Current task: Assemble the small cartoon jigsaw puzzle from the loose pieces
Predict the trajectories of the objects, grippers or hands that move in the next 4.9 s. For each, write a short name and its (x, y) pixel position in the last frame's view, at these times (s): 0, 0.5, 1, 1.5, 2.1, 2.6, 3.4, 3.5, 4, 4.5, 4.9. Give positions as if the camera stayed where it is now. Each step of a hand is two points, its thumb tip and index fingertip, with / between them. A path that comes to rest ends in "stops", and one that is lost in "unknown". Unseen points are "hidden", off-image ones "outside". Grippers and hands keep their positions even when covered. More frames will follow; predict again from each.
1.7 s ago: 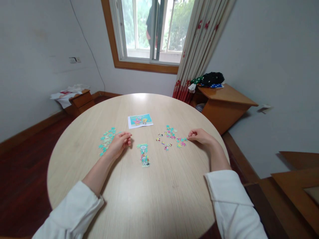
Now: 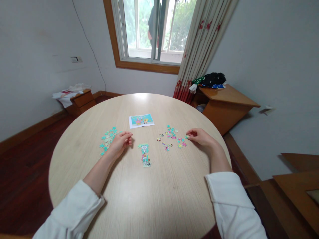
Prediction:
teal puzzle piece: (187, 137) (187, 137) (186, 137) (185, 137) (185, 137) (186, 137) (179, 133) (172, 135) (148, 150) (148, 151) (147, 153)
left hand: (133, 135)/(131, 136) (134, 135)/(132, 136) (134, 135)/(132, 136) (134, 135)/(132, 135) (134, 135)/(132, 135) (133, 135)/(132, 135) (133, 135)/(132, 135) (134, 135)/(132, 135) (140, 141)/(139, 142) (141, 143)/(138, 144) (142, 143)/(138, 144)
right hand: (186, 138)/(187, 136) (185, 139)/(186, 137) (186, 139)/(184, 137) (186, 138)/(184, 137) (186, 138)/(183, 136) (185, 138)/(184, 137) (179, 135)/(178, 134) (172, 136)/(173, 135) (146, 151)/(151, 149) (147, 152)/(149, 150) (147, 153)/(148, 152)

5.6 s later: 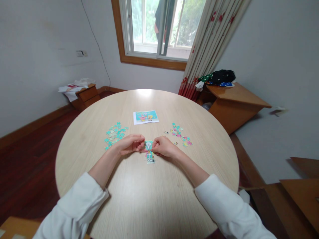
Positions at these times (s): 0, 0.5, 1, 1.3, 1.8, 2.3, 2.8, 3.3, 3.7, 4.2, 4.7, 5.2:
yellow and black puzzle piece: (176, 143) (176, 143) (176, 143) (176, 143) (176, 143) (176, 143) (175, 142) (175, 141) (171, 139) (160, 145) (165, 135) (159, 139)
left hand: (146, 140)/(143, 141) (145, 140)/(143, 141) (144, 137)/(141, 138) (143, 136)/(140, 136) (141, 134)/(135, 134) (140, 136)/(136, 136) (142, 142)/(140, 143) (151, 152)/(153, 141) (152, 156)/(153, 143) (150, 152)/(153, 144) (146, 149)/(150, 140) (143, 141)/(144, 140)
right hand: (153, 151)/(154, 150) (153, 147)/(157, 146) (169, 129)/(174, 132) (171, 129)/(175, 131) (172, 132)/(173, 133) (175, 140)/(174, 140) (176, 143)/(175, 143) (176, 143)/(176, 143) (172, 141)/(170, 139) (159, 145)/(161, 144) (164, 135)/(166, 135) (157, 139)/(160, 139)

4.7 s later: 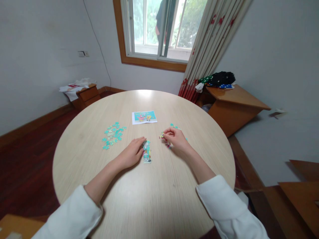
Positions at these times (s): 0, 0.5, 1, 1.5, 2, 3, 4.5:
yellow and black puzzle piece: (162, 135) (156, 139) (147, 142) (146, 142) (141, 139) (135, 135) (137, 135)
left hand: (143, 149)/(147, 140) (140, 140)/(141, 140) (148, 148)/(148, 142) (147, 146)/(147, 140) (142, 142)/(142, 138) (137, 137)/(136, 132) (137, 138)/(138, 132)
right hand: (161, 135)/(164, 135) (154, 139)/(157, 139) (147, 143)/(149, 143) (153, 137)/(153, 138) (176, 129)/(173, 128) (177, 131)/(173, 129) (161, 138)/(161, 137)

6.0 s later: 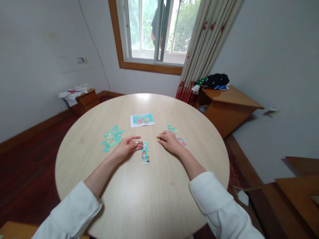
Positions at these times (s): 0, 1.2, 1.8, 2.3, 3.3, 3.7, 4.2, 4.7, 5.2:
left hand: (140, 142)/(140, 138) (139, 142)/(140, 142) (142, 141)/(139, 145) (143, 144)/(141, 146) (142, 143)/(138, 145) stops
right hand: (158, 141)/(156, 139) (159, 141)/(158, 139) (159, 141)/(159, 140) (162, 136)/(159, 136) (175, 133)/(172, 131) (178, 133)/(175, 132) (179, 131)/(176, 131) (170, 131)/(170, 130) (167, 131)/(168, 130)

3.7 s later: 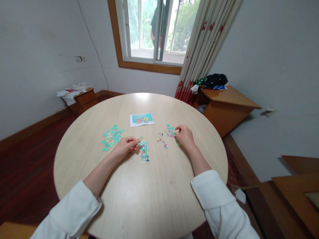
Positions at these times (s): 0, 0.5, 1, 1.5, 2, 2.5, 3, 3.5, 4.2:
teal and yellow puzzle piece: (169, 130) (169, 130) (169, 130) (167, 131) (168, 131) (168, 132) (168, 132) (166, 131) (157, 135)
right hand: (178, 132)/(175, 131) (179, 131)/(176, 131) (169, 130)/(170, 130) (167, 130)/(168, 130) (169, 132)/(167, 130) (167, 132)/(167, 130) (167, 132)/(167, 130) (167, 132)/(166, 131) (156, 134)/(157, 132)

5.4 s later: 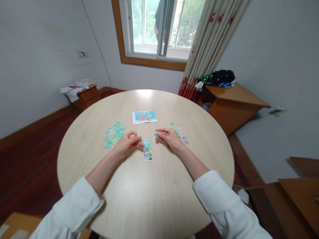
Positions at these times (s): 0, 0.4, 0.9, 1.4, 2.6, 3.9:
teal and yellow puzzle piece: (157, 135) (156, 135) (149, 134) (150, 134) (153, 135) (153, 135)
left hand: (143, 137)/(137, 137) (141, 137)/(142, 132) (140, 138)/(143, 133) (138, 136)/(140, 133) (141, 137)/(140, 135) (143, 141)/(140, 141)
right hand: (156, 134)/(156, 131) (156, 136)/(155, 131) (155, 135)/(156, 132) (155, 137)/(148, 134) stops

